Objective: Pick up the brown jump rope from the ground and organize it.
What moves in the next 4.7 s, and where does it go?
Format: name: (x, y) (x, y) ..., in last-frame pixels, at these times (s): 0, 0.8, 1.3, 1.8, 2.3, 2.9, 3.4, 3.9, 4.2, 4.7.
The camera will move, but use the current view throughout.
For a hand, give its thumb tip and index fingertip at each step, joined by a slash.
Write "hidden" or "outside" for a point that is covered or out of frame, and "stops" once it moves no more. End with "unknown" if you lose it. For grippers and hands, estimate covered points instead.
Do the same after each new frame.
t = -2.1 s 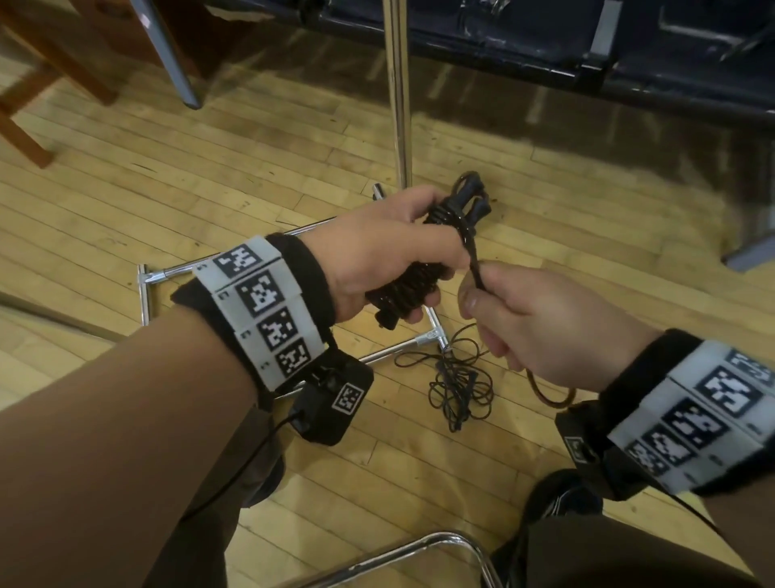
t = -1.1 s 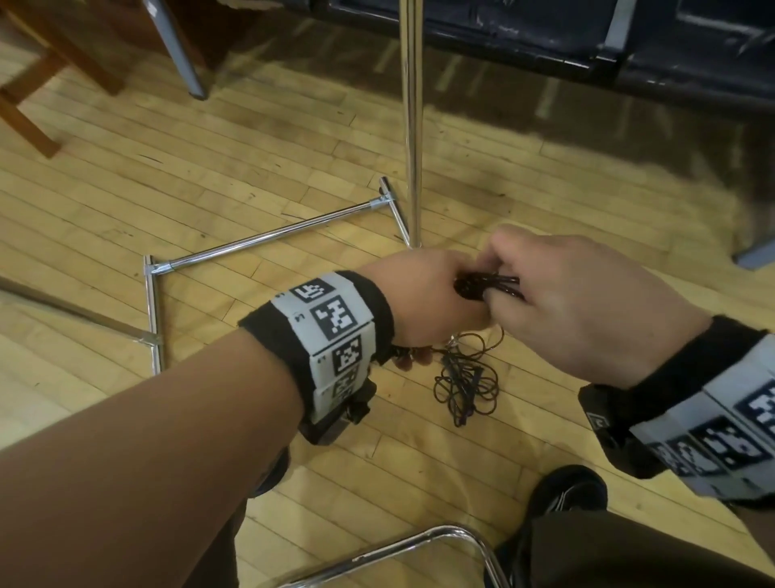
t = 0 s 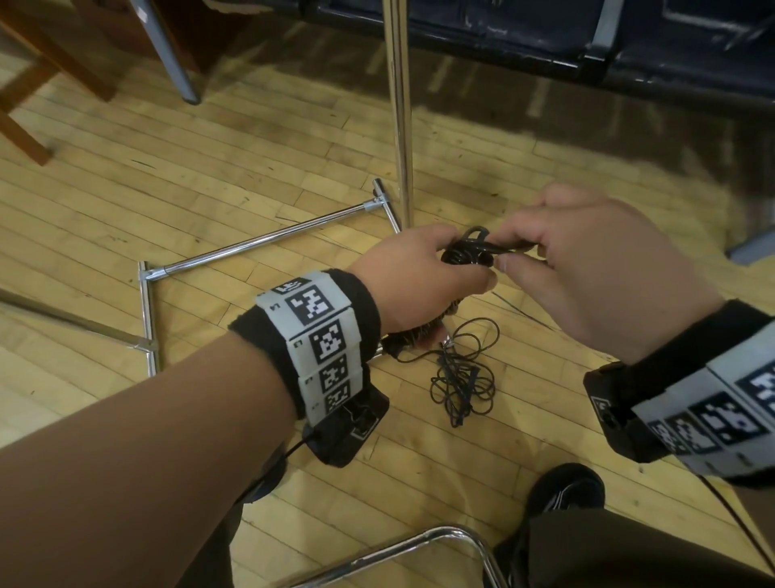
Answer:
dark brown jump rope: (442, 291) (439, 284) (443, 288) (438, 299) (438, 297) (441, 294) (440, 289) (467, 264) (496, 265) (529, 254)
left hand: (493, 277)/(478, 269) (494, 266)/(484, 243) (497, 272)/(490, 257) (493, 297)/(483, 265) (489, 295)/(482, 276) (498, 271)/(489, 270) (449, 234)/(468, 253) (453, 214)/(472, 223) (483, 230)/(476, 231) (492, 226)/(487, 226)
right hand: (500, 256)/(481, 243) (499, 237)/(492, 231) (506, 237)/(498, 235) (503, 245)/(493, 243) (508, 236)/(492, 230) (510, 233)/(494, 227) (502, 236)/(479, 229) (436, 269)/(462, 176) (470, 280)/(477, 194) (477, 244)/(488, 219)

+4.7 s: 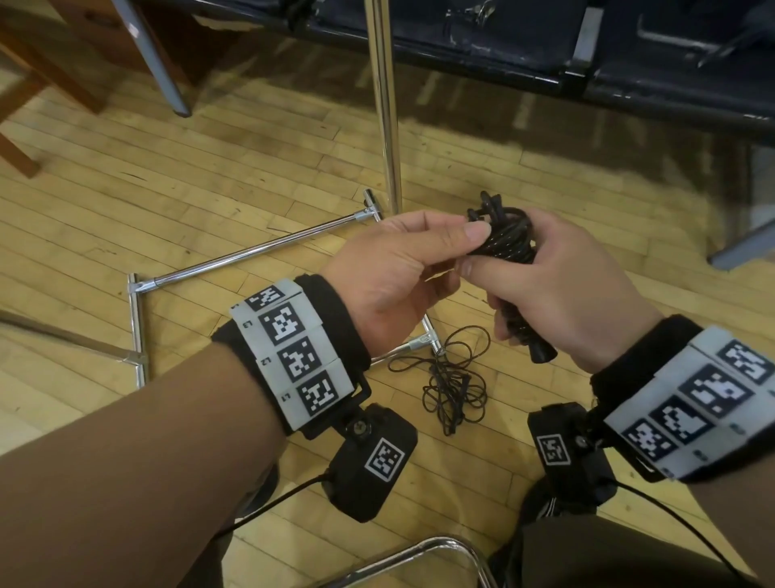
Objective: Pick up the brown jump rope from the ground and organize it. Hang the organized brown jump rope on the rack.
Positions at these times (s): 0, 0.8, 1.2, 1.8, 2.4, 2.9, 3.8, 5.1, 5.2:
dark brown jump rope: (511, 267) (516, 271) (512, 286) (443, 296) (422, 296) (420, 304) hidden hidden hidden
left hand: (475, 240)/(470, 240) (442, 253)/(438, 283) (469, 256)/(447, 303) (395, 190)/(401, 225) (430, 210)/(431, 244) (451, 198)/(436, 241) unknown
right hand: (460, 258)/(472, 233) (467, 268)/(477, 265) (462, 276)/(471, 280) (417, 321)/(419, 300) (451, 277)/(439, 266) (442, 271)/(435, 272) unknown

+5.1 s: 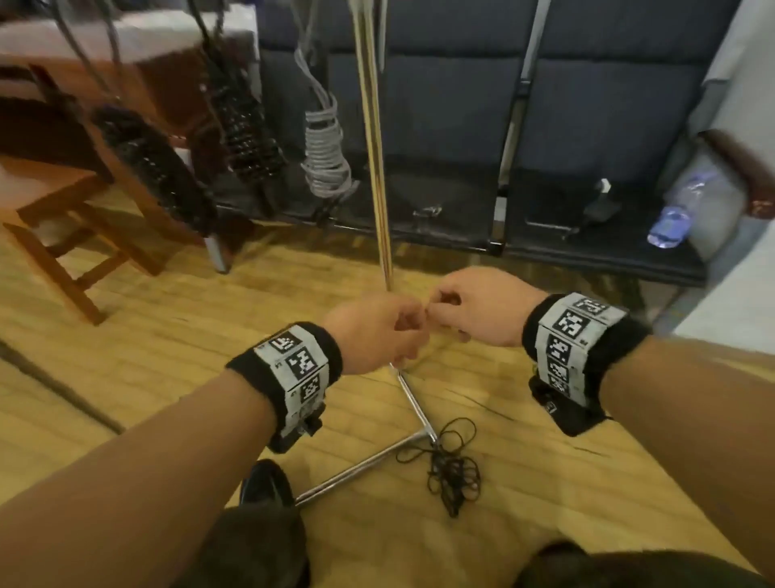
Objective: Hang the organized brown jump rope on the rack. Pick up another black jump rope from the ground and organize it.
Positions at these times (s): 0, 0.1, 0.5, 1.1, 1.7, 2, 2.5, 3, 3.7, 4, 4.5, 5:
thin black jump rope: (451, 468) (451, 468) (451, 468) (460, 473) (449, 389) (431, 357) (428, 373) (442, 394) (439, 397) (434, 407) (442, 354) (439, 359)
left hand: (428, 336)/(425, 341) (442, 365)/(439, 368) (439, 441)/(439, 446) (463, 495)/(451, 494) (445, 333)/(426, 352) (393, 320)/(391, 337) (422, 315)/(428, 343) (455, 354)/(466, 349) (438, 362)/(454, 339) (441, 371)/(430, 376) (400, 303)/(400, 313) (389, 292)/(389, 302)
right hand: (426, 307)/(433, 320) (449, 339)/(455, 347) (474, 425)/(480, 431) (479, 471)/(481, 477) (458, 424)/(454, 426) (479, 355)/(465, 395) (446, 358)/(459, 389) (452, 382)/(442, 371) (438, 381)/(451, 399) (439, 380)/(447, 392) (477, 424)/(473, 399) (453, 384)/(456, 403)

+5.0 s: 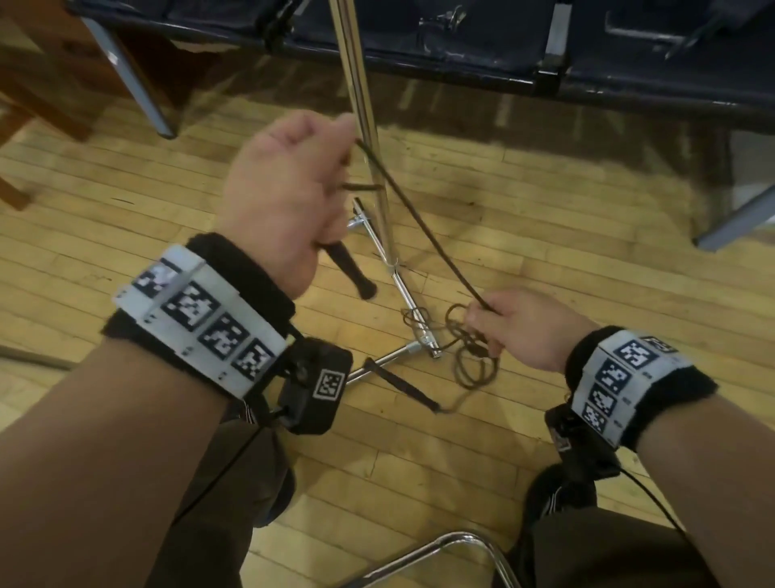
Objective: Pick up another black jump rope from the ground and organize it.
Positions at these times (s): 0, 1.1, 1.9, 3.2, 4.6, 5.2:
thin black jump rope: (446, 267) (420, 240) (406, 233) (454, 321) (440, 314) (415, 329)
left hand: (348, 129)/(345, 152) (303, 127)/(308, 131) (299, 101)/(315, 125) (455, 286)/(465, 277) (444, 261)/(431, 279) (454, 256)/(433, 277)
right hand: (466, 303)/(469, 331) (508, 343)/(509, 362) (492, 333)/(487, 349) (449, 293)/(441, 311) (453, 307)/(461, 324) (430, 300)/(427, 277)

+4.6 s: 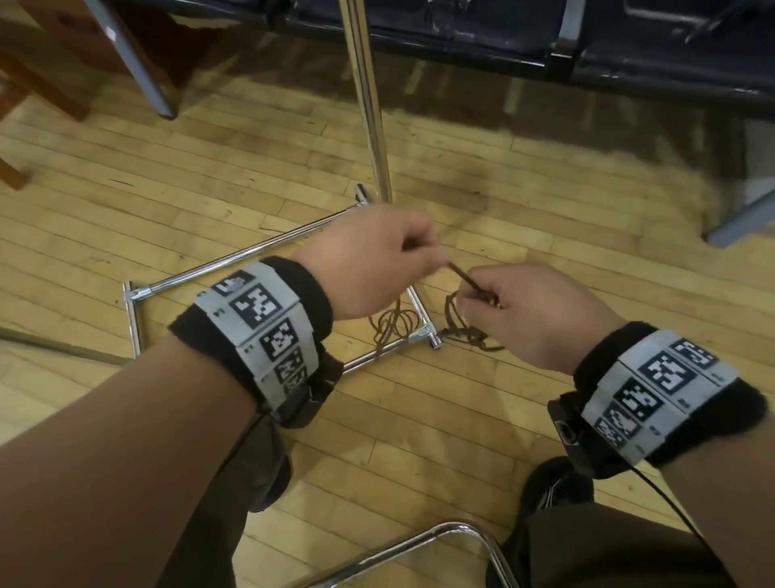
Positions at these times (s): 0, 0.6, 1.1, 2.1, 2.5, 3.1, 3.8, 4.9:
thin black jump rope: (442, 303) (416, 319) (406, 297) (419, 316) (431, 299) (407, 335) (389, 247) (387, 264)
left hand: (448, 248)/(433, 267) (458, 243)/(436, 264) (357, 184)/(353, 149) (401, 224)/(410, 177) (443, 219)/(430, 243) (449, 281)/(459, 278) (372, 151)/(379, 174) (383, 194)/(347, 138)
right hand: (456, 297)/(464, 315) (432, 289)/(430, 265) (482, 306)/(493, 329) (475, 292)/(476, 317) (468, 279)/(468, 304) (447, 296)/(449, 321) (471, 287)/(477, 253) (463, 275)/(471, 305)

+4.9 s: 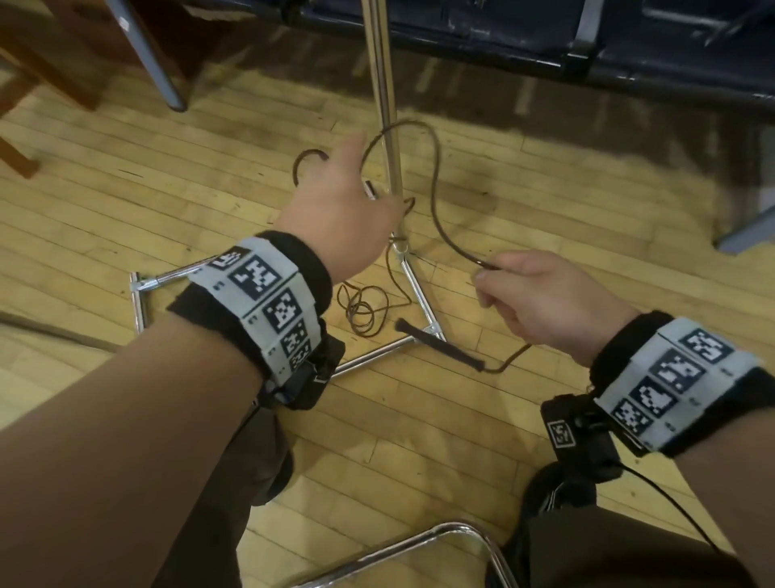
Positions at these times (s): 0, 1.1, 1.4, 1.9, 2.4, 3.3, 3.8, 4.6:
thin black jump rope: (400, 261) (412, 256) (412, 298) (445, 288) (439, 264) (409, 238) (417, 247) (438, 266)
left hand: (398, 190)/(363, 132) (385, 129)/(387, 165) (458, 223)/(453, 249) (504, 248)/(480, 267) (484, 206)/(477, 232) (386, 148)/(405, 171) (418, 164)/(422, 173) (460, 271)/(462, 273)
right hand: (476, 275)/(483, 304) (471, 318)/(482, 349) (485, 254)/(478, 293) (525, 201)/(477, 246) (456, 282)/(440, 290) (485, 260)/(464, 261) (467, 266)/(458, 255) (477, 258)/(475, 211)

